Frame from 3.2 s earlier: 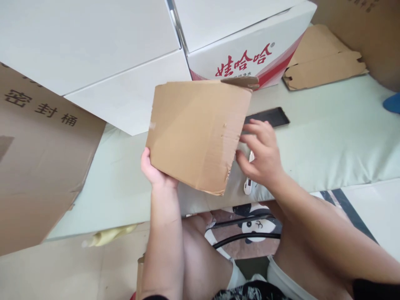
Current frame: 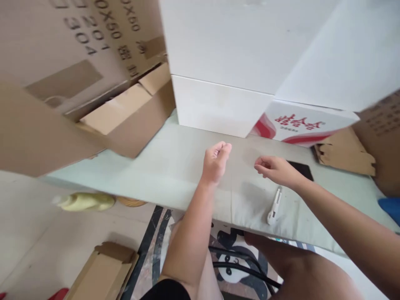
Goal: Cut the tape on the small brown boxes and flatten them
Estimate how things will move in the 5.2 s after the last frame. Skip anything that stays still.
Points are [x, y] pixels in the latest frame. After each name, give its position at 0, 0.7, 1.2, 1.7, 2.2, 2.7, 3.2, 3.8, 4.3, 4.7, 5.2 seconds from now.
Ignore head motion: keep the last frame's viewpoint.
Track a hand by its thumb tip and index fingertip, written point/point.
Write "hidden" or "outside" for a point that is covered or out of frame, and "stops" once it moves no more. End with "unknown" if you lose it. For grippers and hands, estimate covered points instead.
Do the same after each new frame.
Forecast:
small brown cardboard box: [126, 119] [125, 131] [138, 130] [249, 171] [260, 167] [255, 165] [246, 155] [240, 137] [241, 149] [242, 151] [244, 148]
white utility knife: [274, 206] [274, 206] [274, 206] [274, 206] [274, 206] [274, 206] [274, 203] [282, 176] [303, 173] [303, 181] [302, 188]
left hand: [233, 140]/[219, 160] [96, 147]/[122, 172] [65, 154]/[100, 183] [188, 140]/[191, 156] [258, 174]/[252, 166] [265, 181]/[261, 158] [254, 168]/[247, 144] [235, 145]/[231, 143] [235, 149]/[232, 149] [243, 154]/[237, 152] [243, 152]/[237, 151]
right hand: [254, 169]/[256, 172] [119, 137]/[95, 125] [131, 146]/[127, 140] [226, 189]/[221, 175] [297, 180]/[298, 176] [279, 183]/[278, 177] [276, 183]/[275, 183] [281, 176]/[273, 173] [301, 175]/[288, 164] [301, 176]/[291, 173] [300, 173]/[285, 166]

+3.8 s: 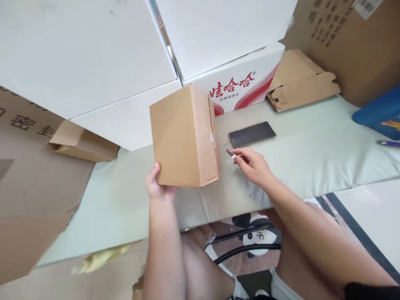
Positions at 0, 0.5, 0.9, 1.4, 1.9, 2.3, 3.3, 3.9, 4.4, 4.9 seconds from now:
small brown cardboard box: [184, 137] [211, 140] [219, 140] [218, 137] [197, 127] [212, 134] [229, 144] [215, 147] [214, 178] [225, 179]
white utility knife: [234, 157] [244, 148] [248, 155] [250, 163] [241, 171] [245, 156] [278, 169] stops
left hand: [159, 161]/[166, 155] [172, 159]/[178, 156] [182, 159]/[184, 156] [178, 159]/[182, 155] [162, 159]/[171, 149] [174, 159]/[177, 150] [190, 162]/[184, 156] [185, 156]/[178, 151] [170, 170]/[164, 168] [184, 164]/[167, 163]
right hand: [235, 157]/[230, 155] [244, 150]/[232, 143] [245, 150]/[239, 150] [242, 149]/[232, 145] [233, 162]/[223, 160] [246, 155]/[239, 152] [246, 165]/[243, 151] [238, 165]/[229, 158] [259, 154]/[246, 162] [254, 165]/[236, 172]

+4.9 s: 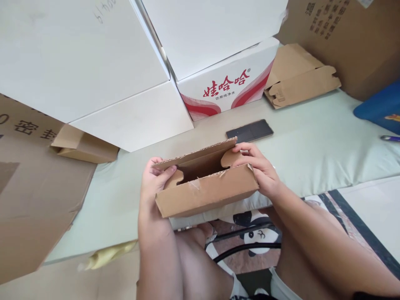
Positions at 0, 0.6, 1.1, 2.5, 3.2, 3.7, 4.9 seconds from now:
left hand: [177, 165]/[162, 164] [188, 185]/[171, 156] [178, 175]/[158, 159] [171, 172]/[173, 169] [171, 172]/[172, 171] [170, 172]/[171, 173] [170, 172]/[169, 174]
right hand: [246, 165]/[230, 172] [244, 174]/[226, 177] [245, 175]/[232, 176] [245, 174]/[230, 173] [245, 173]/[230, 174] [245, 174]/[230, 173] [247, 178]/[230, 179]

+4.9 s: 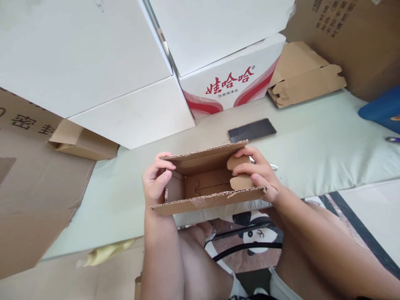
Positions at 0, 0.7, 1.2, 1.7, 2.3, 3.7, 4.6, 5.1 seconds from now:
right hand: [251, 177]/[232, 177] [247, 174]/[234, 178] [246, 173]/[230, 170] [247, 172]/[231, 170] stops

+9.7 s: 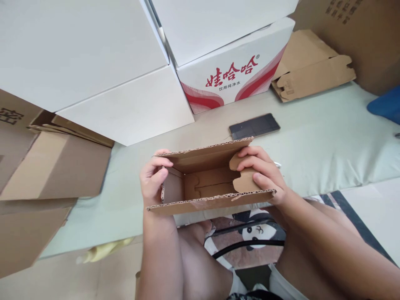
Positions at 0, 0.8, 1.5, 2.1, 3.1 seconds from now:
left hand: [165, 170]/[169, 168] [164, 169]/[169, 168] [164, 169]/[168, 169] [163, 170]/[168, 168] [153, 168]/[156, 175]

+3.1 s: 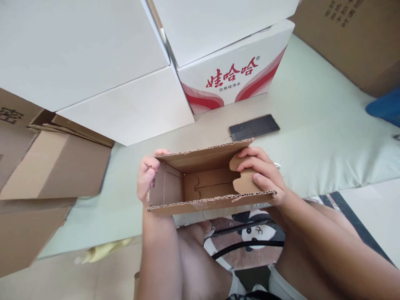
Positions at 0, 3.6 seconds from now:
small brown cardboard box: [208, 179] [194, 148]
right hand: [252, 176]/[238, 174] [220, 195]/[216, 190]

